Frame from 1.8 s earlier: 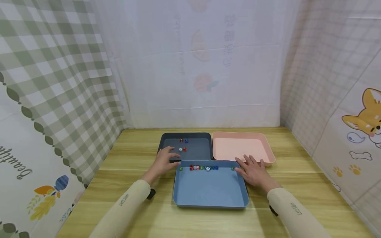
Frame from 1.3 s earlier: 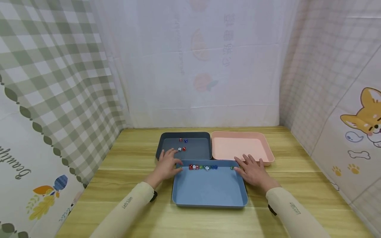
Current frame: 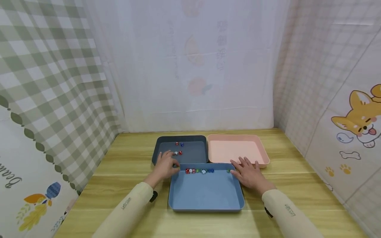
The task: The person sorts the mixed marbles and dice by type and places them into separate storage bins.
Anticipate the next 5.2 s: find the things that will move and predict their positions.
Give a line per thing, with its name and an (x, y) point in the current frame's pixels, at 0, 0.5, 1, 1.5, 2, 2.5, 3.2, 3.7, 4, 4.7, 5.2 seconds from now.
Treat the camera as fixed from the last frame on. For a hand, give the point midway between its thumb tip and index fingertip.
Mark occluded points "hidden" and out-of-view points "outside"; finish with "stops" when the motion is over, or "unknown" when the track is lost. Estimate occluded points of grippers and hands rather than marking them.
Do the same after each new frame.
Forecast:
left hand: (183, 171) (189, 157) (203, 147) (214, 144) (221, 146) (222, 149) (215, 145) (205, 150) (198, 154) (182, 171) (180, 175)

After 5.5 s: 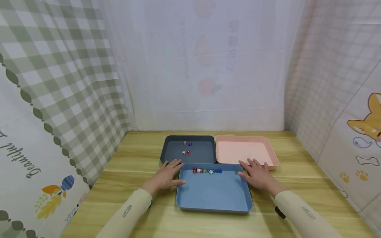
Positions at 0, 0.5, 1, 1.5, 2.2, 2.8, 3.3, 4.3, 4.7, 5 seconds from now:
right hand: (243, 169) (241, 168) (241, 174) (240, 178) (237, 168) (243, 155) (246, 151) (246, 150) (242, 152) (240, 153)

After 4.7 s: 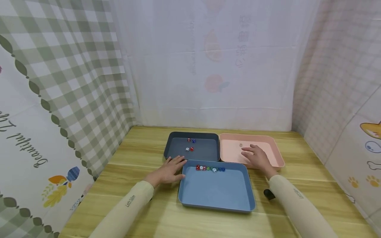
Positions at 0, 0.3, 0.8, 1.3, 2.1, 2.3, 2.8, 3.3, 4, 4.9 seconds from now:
dark blue glass marble: (224, 169) (224, 169) (224, 169) (224, 169) (224, 169) (224, 169) (224, 169) (223, 170) (225, 166) (236, 156)
right hand: (247, 152) (244, 153) (238, 157) (232, 162) (231, 169) (230, 169) (229, 172) (229, 173) (230, 168) (242, 157)

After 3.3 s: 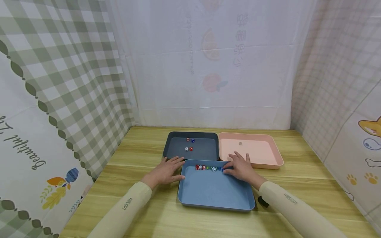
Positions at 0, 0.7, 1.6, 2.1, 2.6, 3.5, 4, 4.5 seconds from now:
dark blue glass marble: (223, 169) (224, 165) (235, 155) (245, 150) (248, 151) (239, 144) stops
right hand: (228, 172) (229, 168) (241, 156) (250, 151) (253, 152) (253, 149) (244, 154) (232, 162)

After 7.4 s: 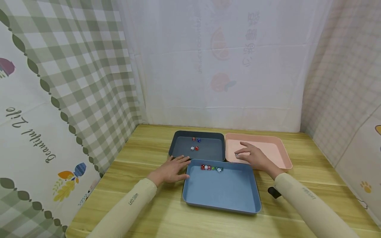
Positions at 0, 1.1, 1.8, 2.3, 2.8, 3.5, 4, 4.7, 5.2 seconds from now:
light blue glass marble: (236, 155) (253, 147) stops
right hand: (241, 156) (259, 148) (260, 147) (258, 150) (249, 153) (236, 162) (231, 169) (228, 172) (228, 173)

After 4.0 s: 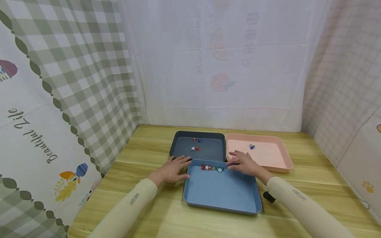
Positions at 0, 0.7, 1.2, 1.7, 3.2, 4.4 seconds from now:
pale green glass marble: (218, 169) (218, 169) (223, 170) (226, 164) (244, 154) (252, 150)
right hand: (232, 169) (229, 172) (229, 173) (230, 168) (250, 155) (261, 151)

